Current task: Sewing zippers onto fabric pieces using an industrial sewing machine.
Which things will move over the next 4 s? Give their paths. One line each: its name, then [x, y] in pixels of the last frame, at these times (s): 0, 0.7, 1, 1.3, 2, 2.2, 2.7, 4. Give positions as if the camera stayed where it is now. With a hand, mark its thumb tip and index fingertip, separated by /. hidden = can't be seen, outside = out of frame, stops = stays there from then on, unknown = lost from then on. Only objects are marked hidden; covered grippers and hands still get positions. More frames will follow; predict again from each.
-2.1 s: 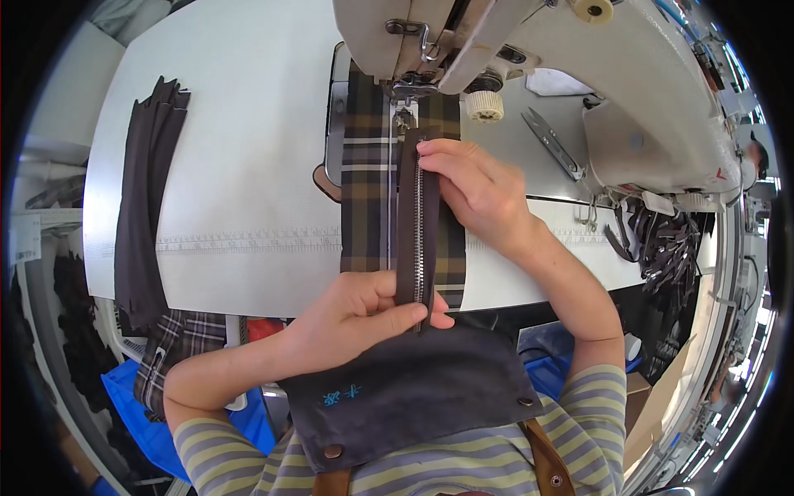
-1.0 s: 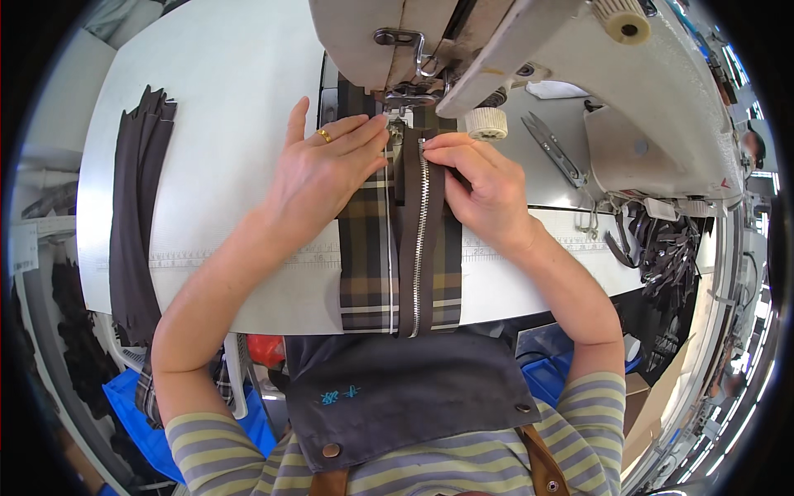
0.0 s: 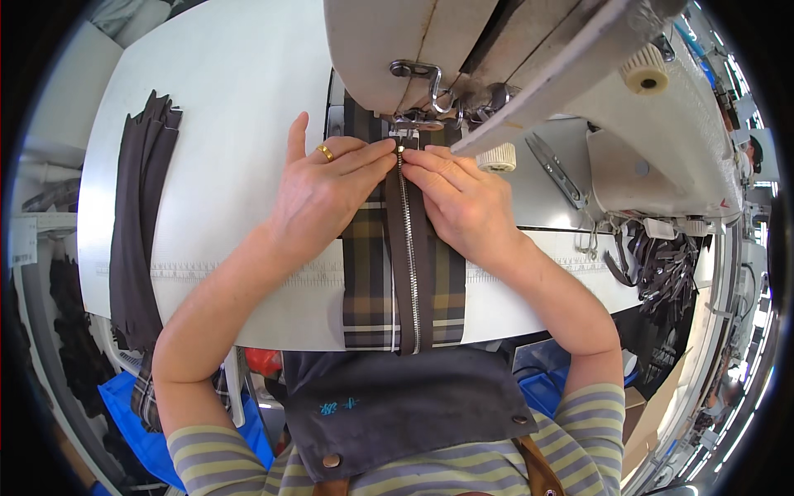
dark fabric strip: hidden hidden hidden hidden [160, 207] [163, 197] [170, 263] [364, 256]
left hand: [371, 176]/[385, 159] [375, 180]/[388, 158] [375, 180]/[390, 158] [373, 184]/[389, 155] [151, 145]/[142, 149] [147, 135]/[138, 146] [171, 209]/[182, 195] [357, 188]/[390, 159]
right hand: [429, 187]/[411, 169] [429, 182]/[413, 166] [429, 182]/[415, 166] [426, 184]/[413, 159] [423, 179]/[419, 152] [426, 179]/[422, 152] [419, 177]/[416, 151] [413, 191]/[413, 162]

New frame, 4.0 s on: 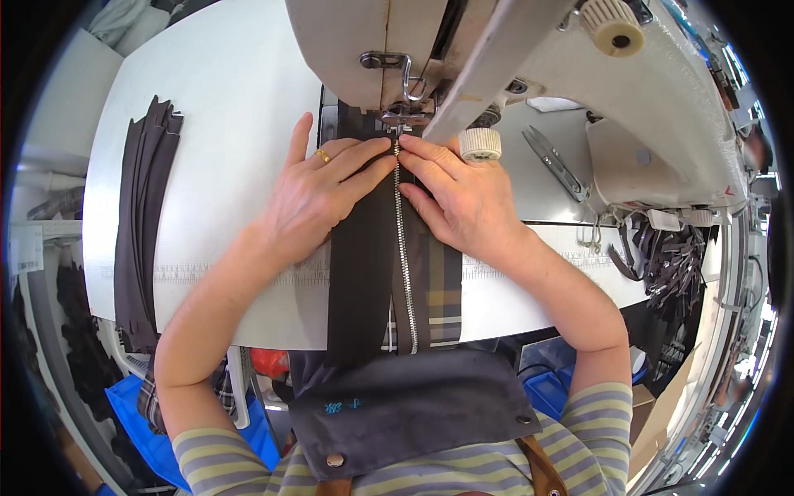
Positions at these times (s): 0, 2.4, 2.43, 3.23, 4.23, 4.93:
plaid fabric panel: [442, 263] [442, 263] [442, 263] [442, 263] [439, 252] [439, 235]
dark fabric strip: [361, 254] [353, 241] [351, 242] [355, 242] [361, 245] [370, 256]
left hand: [353, 186]/[384, 157] [328, 179]/[382, 150] [328, 179]/[381, 149] [324, 182]/[386, 150] [330, 180]/[389, 154] [355, 334]/[375, 308]
right hand: [409, 188]/[408, 159] [680, 211]/[682, 187] [587, 204]/[585, 169] [458, 132]/[458, 125] [428, 188]/[406, 158] [429, 360]/[403, 349]

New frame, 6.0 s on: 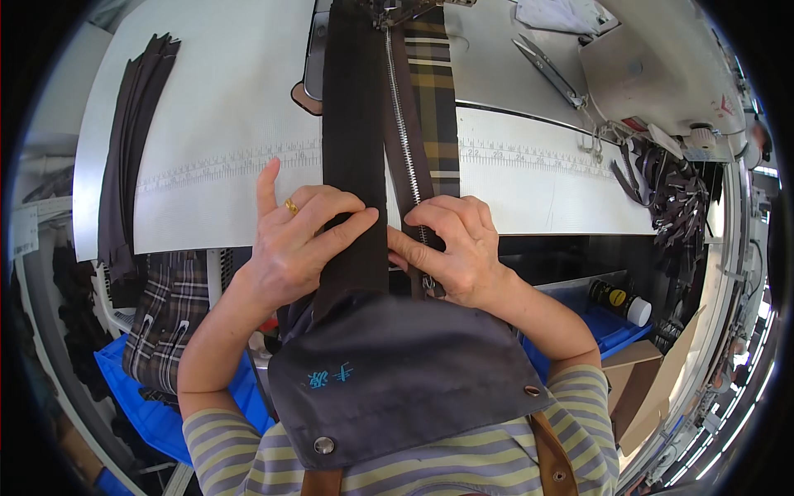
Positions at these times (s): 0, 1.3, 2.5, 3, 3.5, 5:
brown zipper with metal teeth: [408, 161] [395, 172] [395, 135] [396, 109] [390, 66] hidden
plaid fabric panel: [434, 130] [434, 130] [426, 93] [427, 78] [423, 58] [380, 103]
dark fabric strip: [354, 155] [357, 167] [357, 137] [361, 110] [358, 78] [344, 9]
left hand: [341, 236]/[366, 211] [330, 237]/[366, 212] [363, 100]/[367, 56] [378, 114]/[382, 52] [373, 106]/[378, 53] [363, 56]/[377, 40]
right hand: [397, 258]/[387, 233] [397, 278]/[396, 268] [418, 252]/[388, 224] [406, 251]/[383, 201] [405, 173]/[386, 128] [413, 77]/[392, 51]

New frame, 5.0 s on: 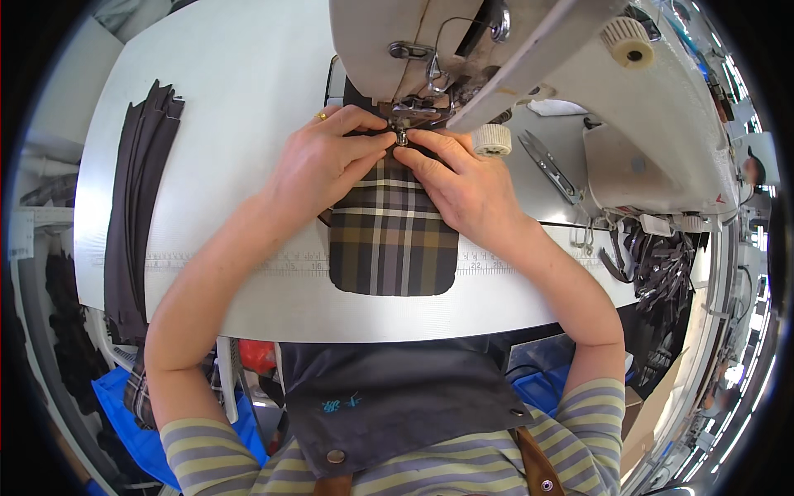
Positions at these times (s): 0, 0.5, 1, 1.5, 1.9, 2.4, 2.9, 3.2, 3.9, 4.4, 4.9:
plaid fabric panel: [392, 217] [394, 213] [391, 215] [388, 219] [387, 219] [388, 211] [384, 201] [390, 212] [384, 211] [346, 168] [385, 190]
left hand: [374, 153]/[388, 135] [378, 149]/[389, 133] [372, 154]/[385, 135] [368, 152]/[380, 138] [370, 160]/[381, 136] [381, 138]/[380, 130] [376, 148]/[378, 138] [377, 151]/[381, 144] [376, 142]/[374, 132] [369, 129]/[375, 127] [374, 123]/[375, 120]
right hand: [422, 176]/[404, 150] [428, 126]/[420, 133] [410, 166]/[406, 144] [412, 163]/[408, 151] [407, 155]/[404, 147] [438, 167]/[451, 157] [399, 269]/[394, 227] [427, 155]/[427, 146] [416, 181]/[421, 156] [355, 216]/[349, 198] [407, 251]/[398, 235]

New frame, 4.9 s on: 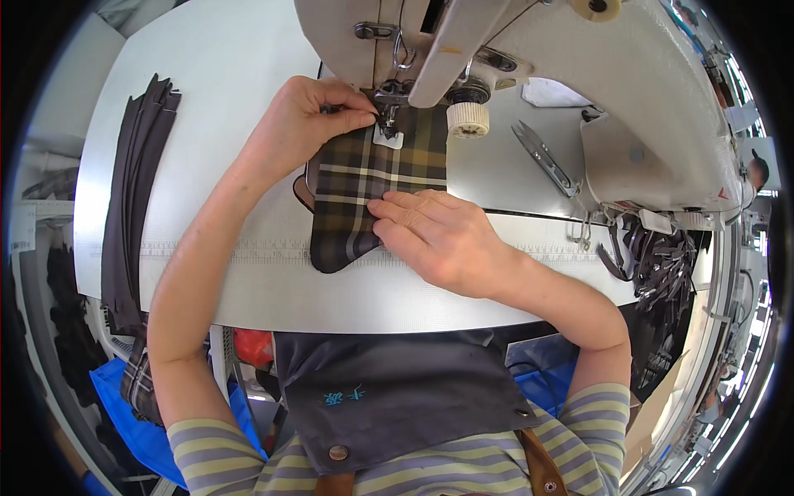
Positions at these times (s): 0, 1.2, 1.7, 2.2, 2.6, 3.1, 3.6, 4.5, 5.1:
plaid fabric panel: [375, 180] [360, 200] [351, 202] [378, 205] [378, 206] [377, 207] [379, 188] [379, 177] [379, 178]
left hand: [366, 113]/[367, 110] [367, 132]/[373, 124] [366, 124]/[369, 119] [364, 142]/[377, 135] [355, 147]/[373, 138] [351, 141]/[372, 134] [350, 128]/[373, 122] [339, 127]/[366, 120] [343, 124]/[368, 118]
right hand: [397, 242]/[388, 225] [378, 218]/[373, 179] [365, 241]/[359, 162] [413, 141]/[402, 126] [424, 166]/[392, 143] [427, 167]/[394, 141] [428, 154]/[396, 129] [756, 186]/[752, 163] [754, 189]/[743, 188]

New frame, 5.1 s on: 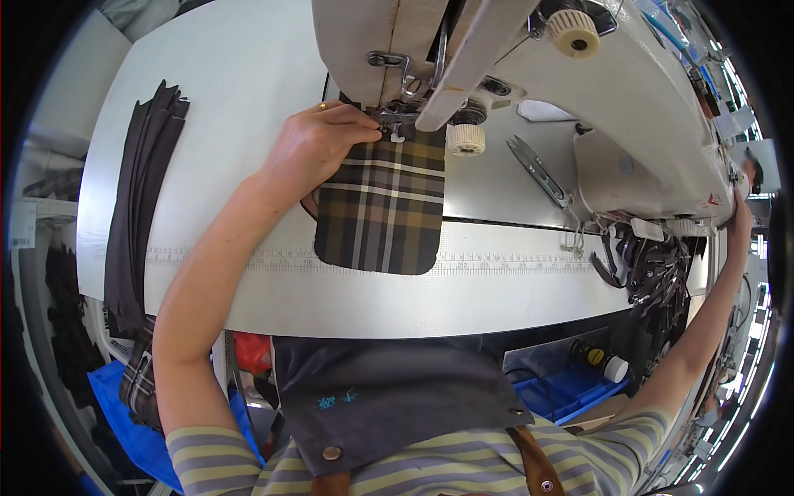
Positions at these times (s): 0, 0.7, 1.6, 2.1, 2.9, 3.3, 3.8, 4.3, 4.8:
brown zipper with metal teeth: hidden hidden hidden [247, 253] [383, 279] [391, 262] [395, 233] stops
plaid fabric panel: [381, 190] [384, 184] [354, 133] [263, 206] [343, 265] [351, 249] [354, 224] [356, 234] [358, 234]
dark fabric strip: hidden hidden hidden [266, 274] [417, 294] [420, 275] [424, 243] [424, 246] [426, 249]
left hand: [347, 138]/[371, 132] [351, 136]/[374, 132] outside [242, 350]/[265, 333] [335, 189]/[357, 168] [352, 182]/[376, 158] [362, 145]/[370, 121] [370, 180]/[374, 153] [371, 180]/[378, 154]
right hand: [743, 190]/[732, 189] [707, 227]/[700, 218] [407, 222]/[406, 173] [413, 184]/[415, 140] [376, 238]/[371, 229] [417, 227]/[418, 217] [419, 174]/[413, 164] [416, 179]/[407, 161] [407, 186]/[400, 169]

